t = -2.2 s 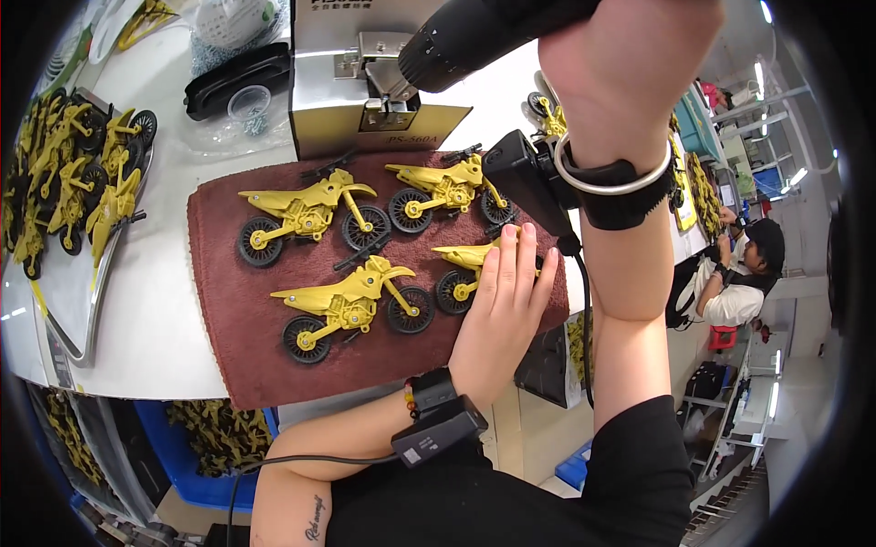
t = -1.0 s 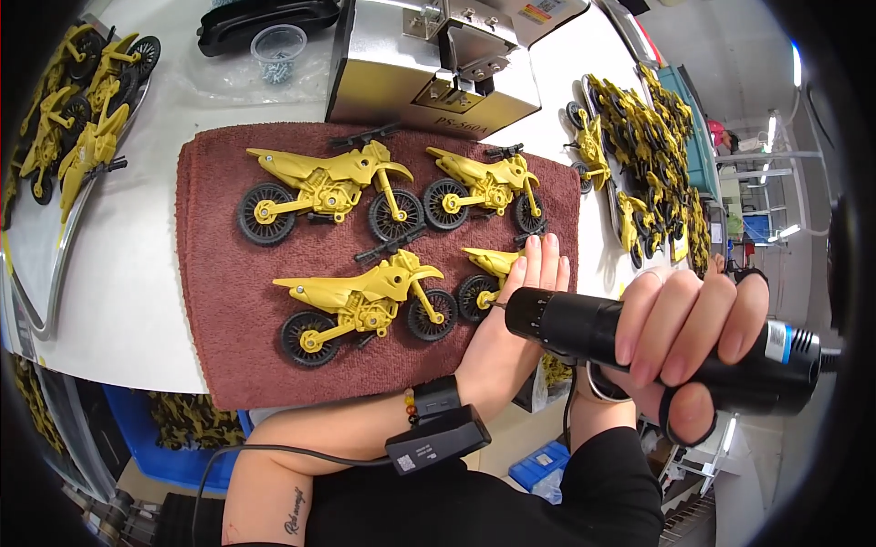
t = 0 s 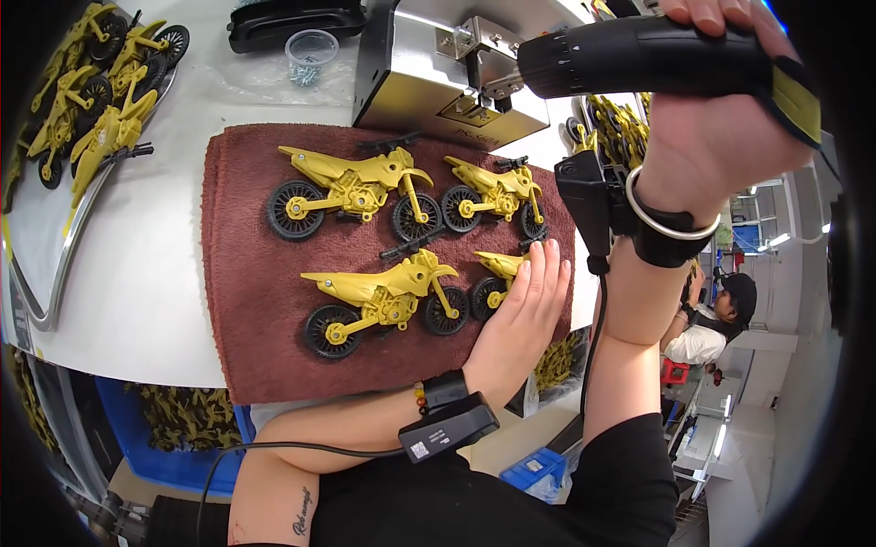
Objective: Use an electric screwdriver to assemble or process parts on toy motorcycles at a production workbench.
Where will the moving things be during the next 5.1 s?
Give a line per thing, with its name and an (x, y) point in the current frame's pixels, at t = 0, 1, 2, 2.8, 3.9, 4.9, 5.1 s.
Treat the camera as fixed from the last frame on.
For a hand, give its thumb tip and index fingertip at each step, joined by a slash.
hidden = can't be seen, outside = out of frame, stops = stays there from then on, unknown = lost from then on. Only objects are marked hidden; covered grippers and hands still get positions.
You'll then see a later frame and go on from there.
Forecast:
black electric screwdriver: (650, 57) (653, 271) (689, 331) (563, 301) (563, 298) (562, 307) (561, 306)
yellow toy motorcycle: (353, 185) (353, 185) (353, 185) (250, 208) hidden hidden hidden
yellow toy motorcycle: (495, 191) (495, 191) (495, 191) (384, 218) hidden hidden hidden
yellow toy motorcycle: (387, 297) (387, 297) (387, 297) (250, 362) hidden hidden hidden
yellow toy motorcycle: (504, 275) (504, 275) (504, 275) (434, 303) hidden hidden hidden
yellow toy motorcycle: (109, 139) (109, 139) (109, 139) (109, 139) (109, 139) (82, 143) (117, 94)

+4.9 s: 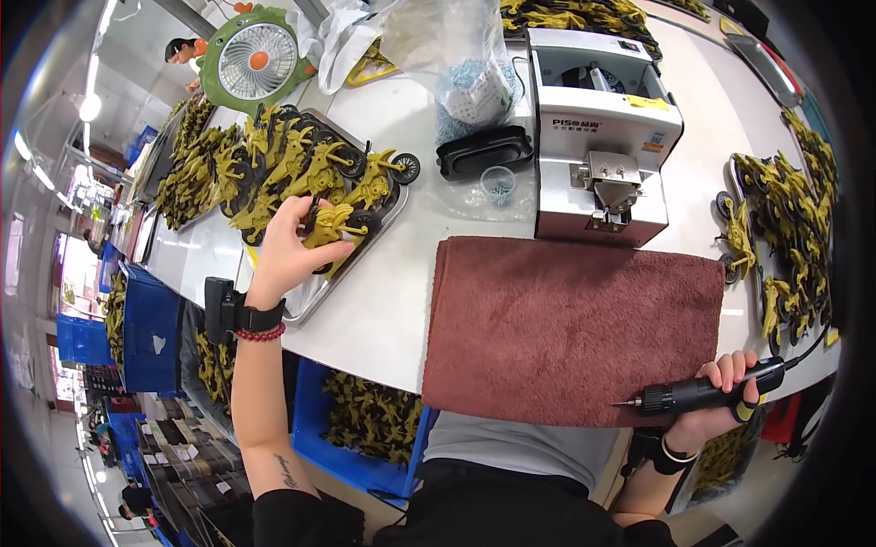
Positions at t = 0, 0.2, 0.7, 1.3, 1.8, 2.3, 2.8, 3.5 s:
yellow toy motorcycle: (374, 178) (374, 178) (360, 173) (350, 191) (371, 160) (661, 295) (647, 295) (647, 295)
yellow toy motorcycle: hidden hidden (352, 189) (347, 208) (379, 202) (659, 317) (645, 353) (640, 350)
yellow toy motorcycle: hidden hidden hidden (342, 222) (340, 246) (648, 331) (613, 350) (522, 270)
yellow toy motorcycle: (335, 223) (362, 198) (346, 204) (337, 234) (325, 276) (639, 344) (602, 367) (521, 295)
left hand: (344, 245)/(321, 214) (376, 221)/(357, 186) (365, 213)/(331, 174) (356, 251)/(323, 187) (379, 306)/(344, 175) (623, 360)/(674, 271) (605, 388)/(620, 328) (513, 319)/(534, 235)
right hand: (750, 383)/(751, 360) (750, 382)/(750, 359) (750, 383)/(750, 357) (745, 385)/(747, 364) (742, 390)/(745, 360) (734, 407)/(740, 376) (735, 408)/(741, 377) (743, 409)/(746, 377)

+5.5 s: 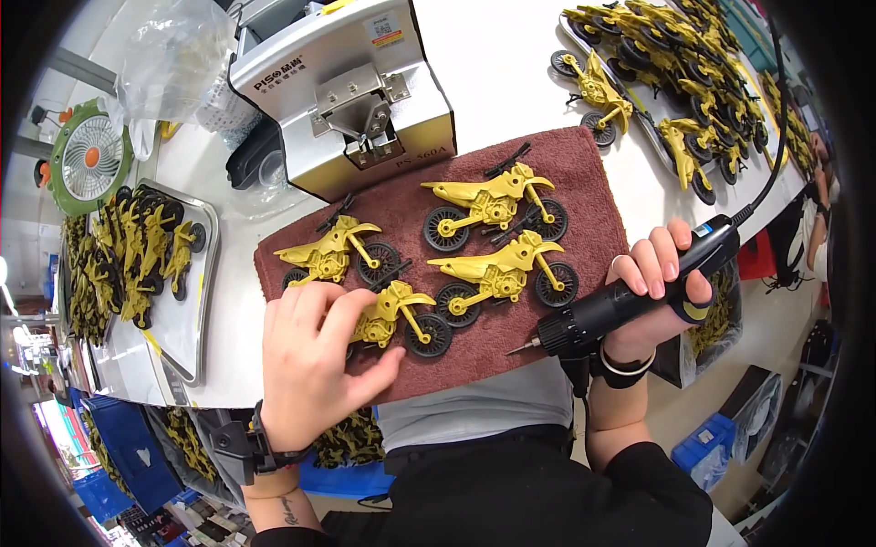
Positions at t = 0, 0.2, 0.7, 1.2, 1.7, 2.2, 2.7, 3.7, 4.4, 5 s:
black electric screwdriver: (637, 291) (635, 292) (640, 286) (674, 313) (657, 379) outside (288, 24) (243, 241) (232, 253) outside
yellow toy motorcycle: (333, 254) (333, 254) (333, 254) (333, 254) (333, 254) (340, 253) (358, 248) (337, 259) stops
yellow toy motorcycle: (379, 320) (358, 327) stops
left hand: (385, 358)/(372, 299) (479, 356)/(502, 291) (516, 332)/(538, 289) (567, 386)/(586, 314) (512, 413)/(530, 347) (330, 284)/(315, 242) (363, 267)/(341, 233) (365, 272)/(346, 232) stops
right hand: (702, 281)/(688, 243) (698, 280)/(684, 242) (720, 279)/(677, 229) (704, 364)/(700, 255) (691, 449)/(711, 374) unknown

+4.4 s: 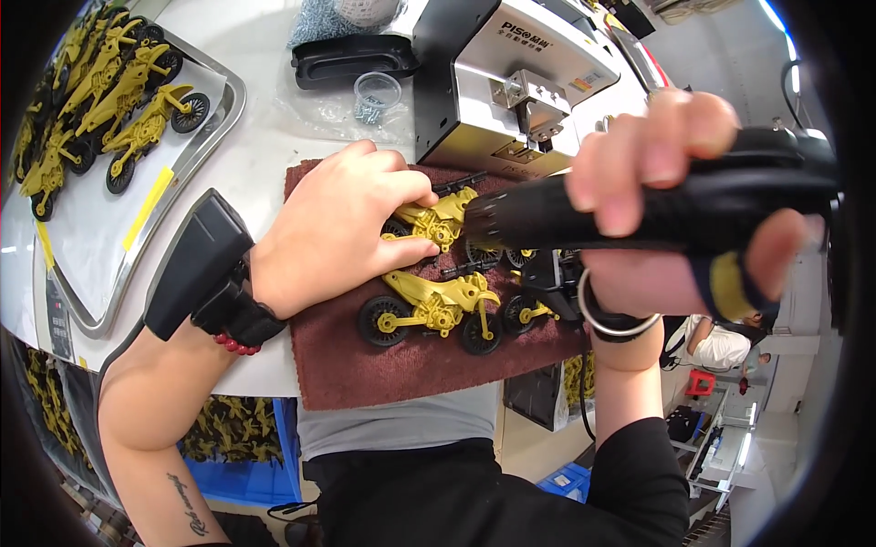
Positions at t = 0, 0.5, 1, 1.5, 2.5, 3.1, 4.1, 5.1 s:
black electric screwdriver: (650, 196) (689, 113) (660, 160) (631, 144) (676, 96) (662, 229) (642, 216) (589, 226)

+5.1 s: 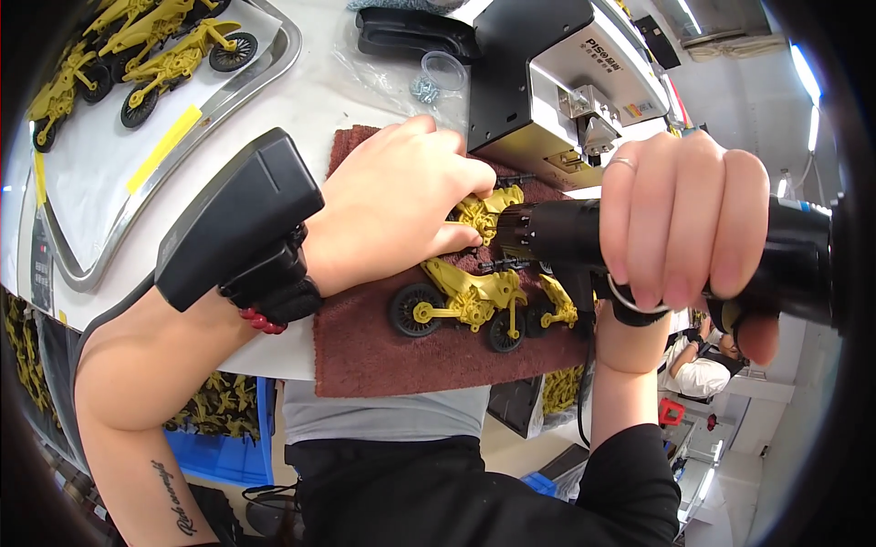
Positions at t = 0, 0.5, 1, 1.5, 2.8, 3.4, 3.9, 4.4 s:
black electric screwdriver: (657, 246) (741, 178) (735, 178) (690, 201) (739, 152) (671, 121) (664, 105) (725, 191)
left hand: (461, 234)/(471, 191) (505, 264)/(518, 206) (511, 361)/(547, 255) (510, 365)/(508, 298) (509, 355)/(539, 255) (509, 360)/(526, 272) (506, 357)/(528, 265) (517, 358)/(536, 263)

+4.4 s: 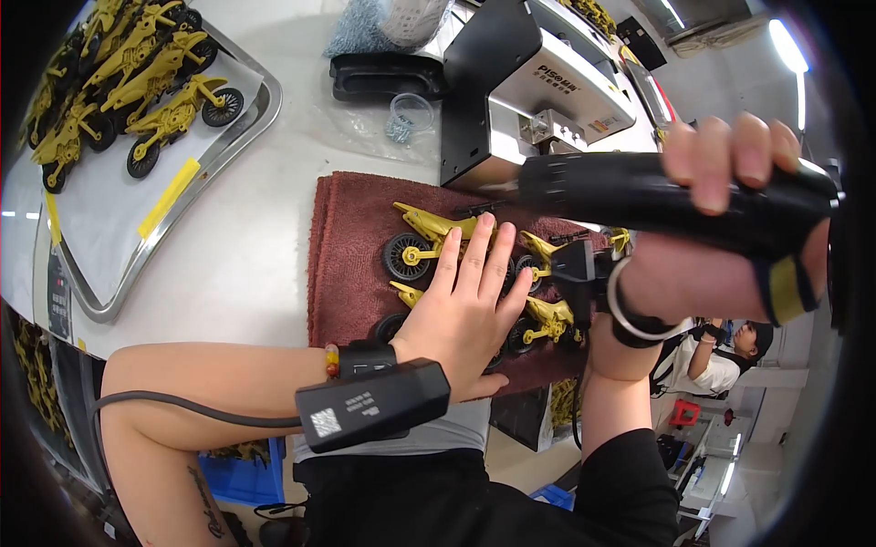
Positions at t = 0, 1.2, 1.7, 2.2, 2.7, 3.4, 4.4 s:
black electric screwdriver: (671, 194) (623, 385) (592, 405) (700, 196) (674, 179) (624, 326) (676, 151)
left hand: (501, 372)/(511, 281) (431, 361)/(442, 315) (418, 355)/(444, 310) (430, 361)/(445, 312) (433, 353)/(430, 320) (431, 341)/(435, 315) (429, 358)/(449, 309)
right hand: (830, 251)/(781, 145) (688, 497)/(691, 425) (652, 515)/(657, 451) unknown

